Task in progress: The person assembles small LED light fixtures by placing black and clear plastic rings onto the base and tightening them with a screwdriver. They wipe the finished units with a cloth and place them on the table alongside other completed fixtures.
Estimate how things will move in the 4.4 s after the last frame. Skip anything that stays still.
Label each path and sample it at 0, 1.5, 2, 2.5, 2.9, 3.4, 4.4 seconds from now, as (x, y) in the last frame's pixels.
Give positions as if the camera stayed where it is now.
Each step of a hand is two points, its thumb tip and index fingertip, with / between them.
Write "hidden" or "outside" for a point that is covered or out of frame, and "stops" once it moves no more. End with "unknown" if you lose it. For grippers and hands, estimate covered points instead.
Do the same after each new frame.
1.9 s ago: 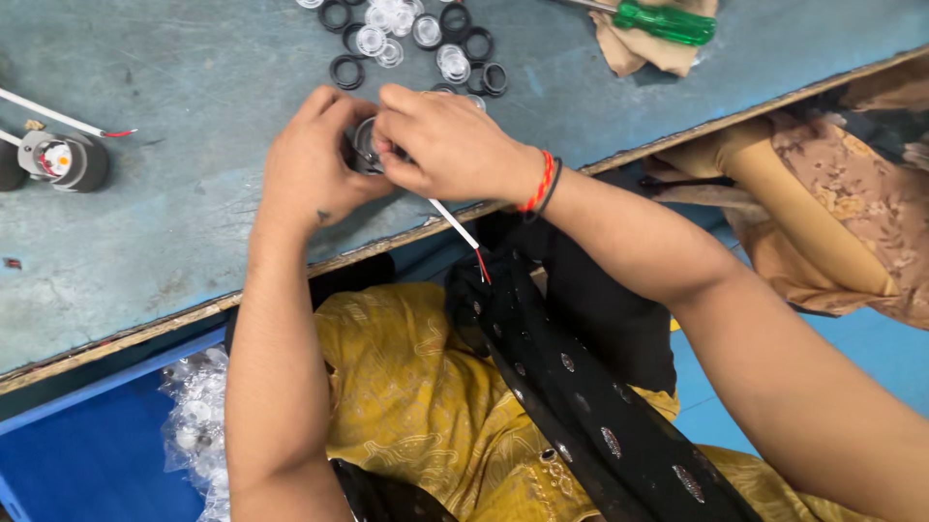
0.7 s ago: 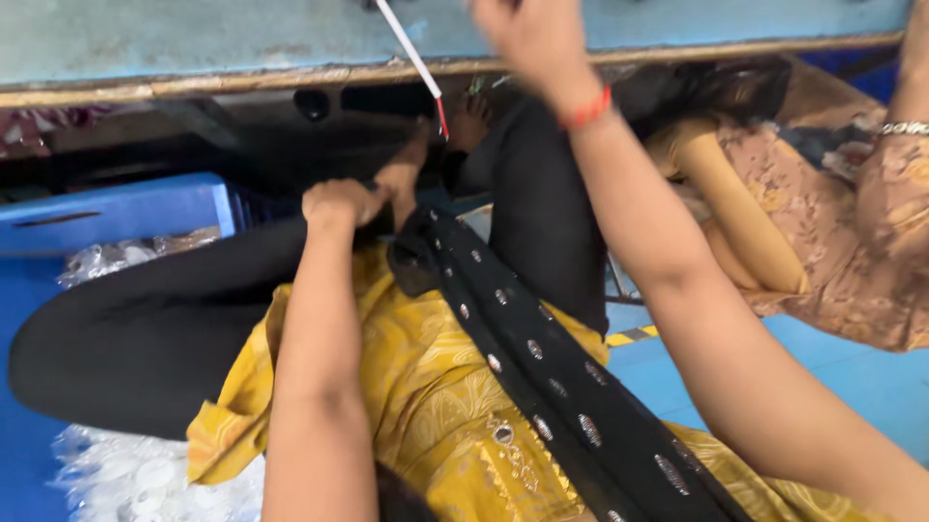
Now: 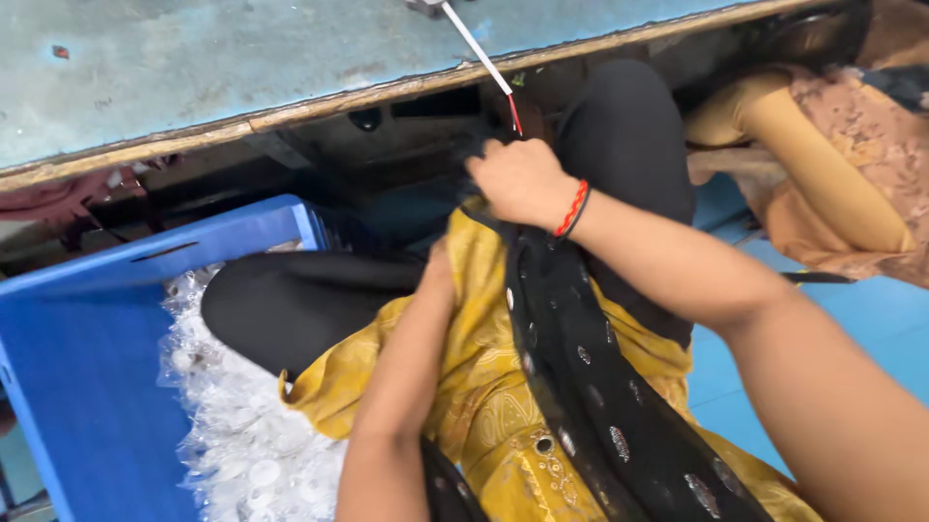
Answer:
grey LED fixture with white wire: (427, 4) (473, 84) (501, 61) (502, 58) (504, 53) (503, 45) (516, 38)
black plastic ring: hidden (574, 6) (643, 2) (640, 14) (620, 13) outside (484, 21)
left hand: (508, 216)/(495, 227) (486, 89)/(473, 1) (501, 75)/outside (495, 83)/outside (494, 77)/outside (489, 76)/outside (497, 73)/outside
right hand: (468, 213)/(466, 177) (597, 17)/outside (654, 17)/(653, 13) outside/(658, 6) outside (600, 8)/outside (509, 31)/outside

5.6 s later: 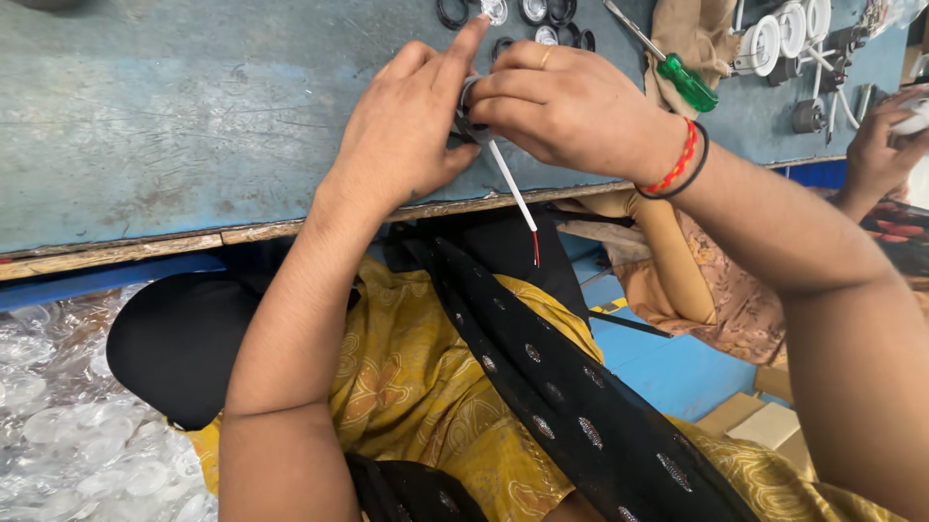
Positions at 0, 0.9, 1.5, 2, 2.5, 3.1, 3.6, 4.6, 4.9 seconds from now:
grey LED fixture with white wire: (470, 110) (472, 113) (470, 118) (467, 119) (426, 142) (420, 138) (419, 135) (424, 134) (443, 131)
black plastic ring: (472, 99) (479, 108) (476, 114) (473, 112) hidden hidden hidden hidden (439, 122)
left hand: (469, 150)/(477, 16) (463, 149)/(483, 14) (462, 154)/(478, 16) (462, 152)/(480, 17) (435, 173)/(444, 31) (433, 166)/(448, 29) (434, 166)/(452, 30) (429, 166)/(445, 30) (436, 168)/(457, 30)
right hand: (499, 133)/(482, 112) (495, 125)/(493, 106) (491, 136)/(493, 113) (488, 140)/(498, 117) (472, 152)/(466, 134) (437, 132)/(444, 119) (438, 128)/(443, 115) (455, 139)/(451, 121) (457, 142)/(461, 123)

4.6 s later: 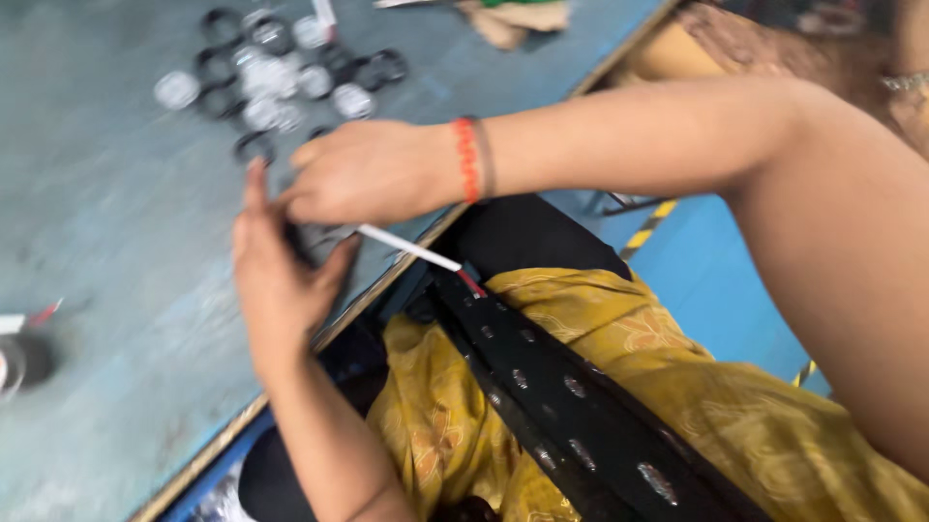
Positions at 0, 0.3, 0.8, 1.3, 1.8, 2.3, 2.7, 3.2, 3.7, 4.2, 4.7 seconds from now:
grey LED fixture with white wire: (315, 238) (314, 236) (238, 277) (242, 378) (288, 313) (292, 336) (285, 374) (267, 394) (226, 431) (235, 457) (232, 488)
green-handled screwdriver: outside outside outside outside (493, 132) (522, 118) (434, 286) (403, 284) (401, 298) (391, 296) (350, 296)
black plastic ring: hidden (316, 222) (234, 266) (238, 368) (283, 301) (285, 322) (274, 352) (258, 368) (220, 403) (224, 429) (222, 453)
left hand: (352, 243)/(250, 166) (352, 247)/(244, 172) (289, 283)/(203, 238) (180, 404)/(177, 340) (220, 327)/(231, 274) (206, 349)/(249, 293) (171, 383)/(220, 311) (86, 485)/(172, 330) (62, 504)/(135, 360) (55, 519)/(153, 376) outside/(175, 378)
right hand: (335, 224)/(325, 211) (334, 230)/(323, 216) outside outside (511, 69)/(530, 42) (533, 154)/(515, 120) (461, 315)/(428, 286) (425, 318)/(397, 289) (428, 338)/(388, 313) (423, 335)/(387, 316) (393, 334)/(367, 317)

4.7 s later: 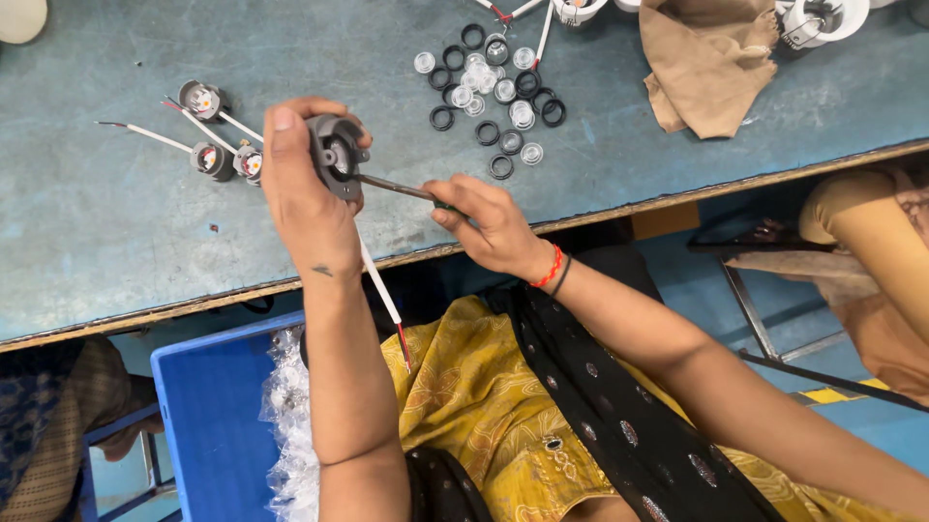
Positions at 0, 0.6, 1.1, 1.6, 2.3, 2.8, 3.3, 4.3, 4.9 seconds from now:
grey LED fixture with white wire: (337, 157) (360, 158) (377, 157) (352, 170) (454, 235) (766, 118) (817, 46) stops
grey LED fixture with white wire: (251, 164) (251, 164) (251, 164) (251, 164) (251, 164) (251, 164) (251, 164) (345, 181) (391, 154)
green-handled screwdriver: (436, 200) (433, 205) (441, 208) (437, 211) (626, 102) stops
black plastic ring: (340, 155) (362, 157) (375, 160) (353, 168) (454, 228) hidden hidden (806, 55) (806, 55)
left hand: (294, 119)/(346, 117) (315, 121)/(360, 127) (333, 114)/(373, 121) (308, 135)/(355, 138) (424, 221)/(453, 202) (531, 228)/(540, 204) (350, 236)/(365, 218) (371, 202)/(329, 167) (404, 183)/(374, 156)
right hand: (441, 218)/(433, 193) (436, 219)/(429, 196) (436, 226)/(430, 203) (440, 226)/(432, 201) (581, 185)/(595, 150) (718, 131)/(767, 91) (714, 111)/(732, 85) (546, 173)/(550, 168) (539, 171)/(543, 167)

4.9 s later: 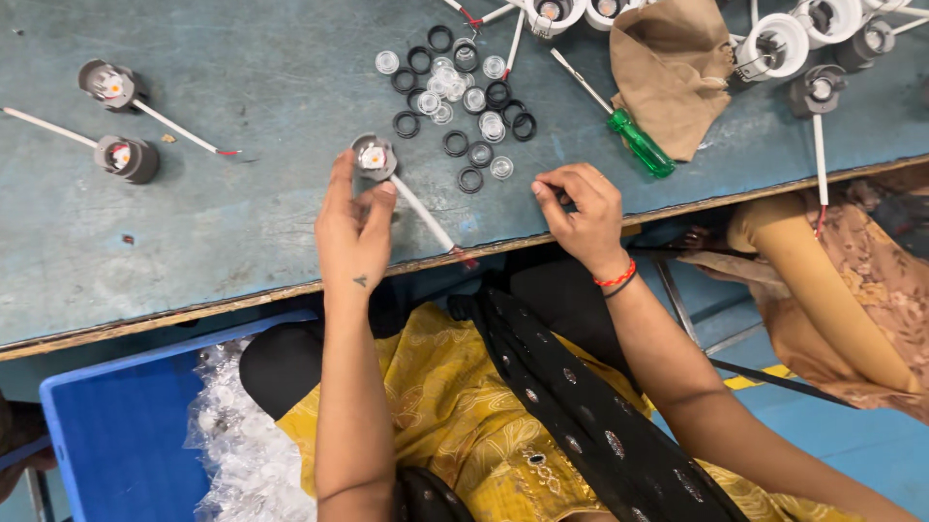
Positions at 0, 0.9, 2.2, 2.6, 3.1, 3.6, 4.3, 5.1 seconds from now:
grey LED fixture with white wire: (374, 158) (397, 182) (397, 192) (400, 189) stops
black plastic ring: (470, 180) (470, 180) (470, 180) (470, 180) (484, 177) (490, 181) (421, 188) (425, 187)
clear plastic lens: (501, 168) (498, 173) (426, 193) (429, 188) (431, 189) stops
left hand: (385, 190)/(346, 156) (417, 214)/(399, 152) (418, 223)/(405, 167) (420, 221)/(406, 164) (421, 219)/(407, 165) stops
right hand: (536, 183)/(542, 180) (502, 181)/(504, 165) (430, 205)/(413, 196) (461, 179)/(441, 165) (475, 197)/(471, 181) (483, 196)/(474, 166) (424, 203)/(400, 172) (425, 198)/(406, 177)

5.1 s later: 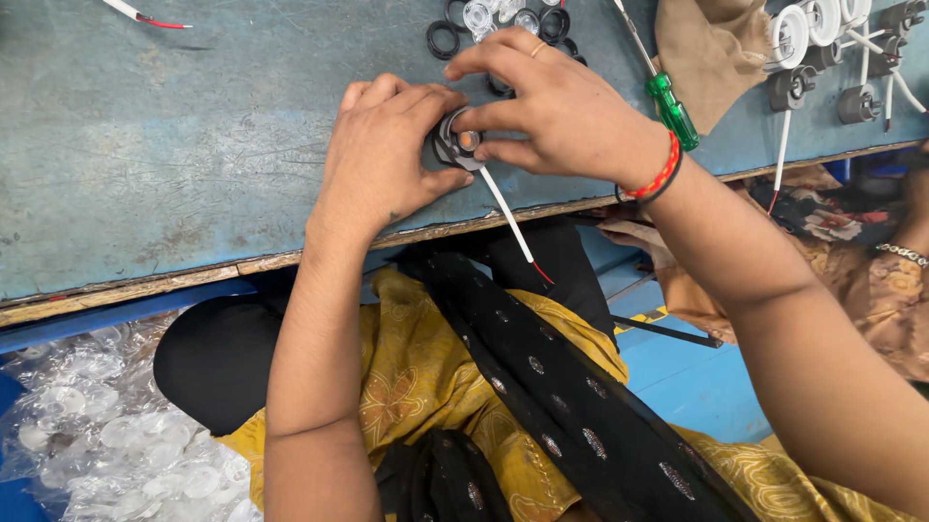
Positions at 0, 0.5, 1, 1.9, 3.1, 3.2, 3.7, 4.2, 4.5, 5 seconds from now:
grey LED fixture with white wire: (460, 141) (463, 140) (462, 141) (455, 140) (453, 142) (452, 142) (450, 140) (449, 143) (431, 141) (297, 129)
black plastic ring: (467, 139) (470, 138) (469, 139) (462, 136) (462, 139) (461, 138) (457, 139) (458, 138) (449, 140) (290, 124)
clear plastic lens: (469, 139) (472, 138) (469, 141) hidden hidden hidden (455, 139) (443, 139) (436, 140) (295, 126)
left hand: (467, 182)/(455, 107) (468, 179)/(457, 108) (467, 178)/(457, 105) (463, 178)/(452, 107) (462, 179)/(451, 108) (461, 178)/(450, 108) (453, 176)/(444, 104) (453, 182)/(444, 113) (437, 178)/(428, 108) (263, 126)/(268, 36)
right hand: (484, 157)/(471, 125) (487, 157)/(479, 123) (492, 156)/(469, 132) (479, 159)/(477, 133) (468, 163)/(474, 130) (475, 161)/(473, 135) (475, 149)/(466, 126) (472, 154)/(465, 129) (484, 156)/(482, 131) (636, 134)/(659, 102)

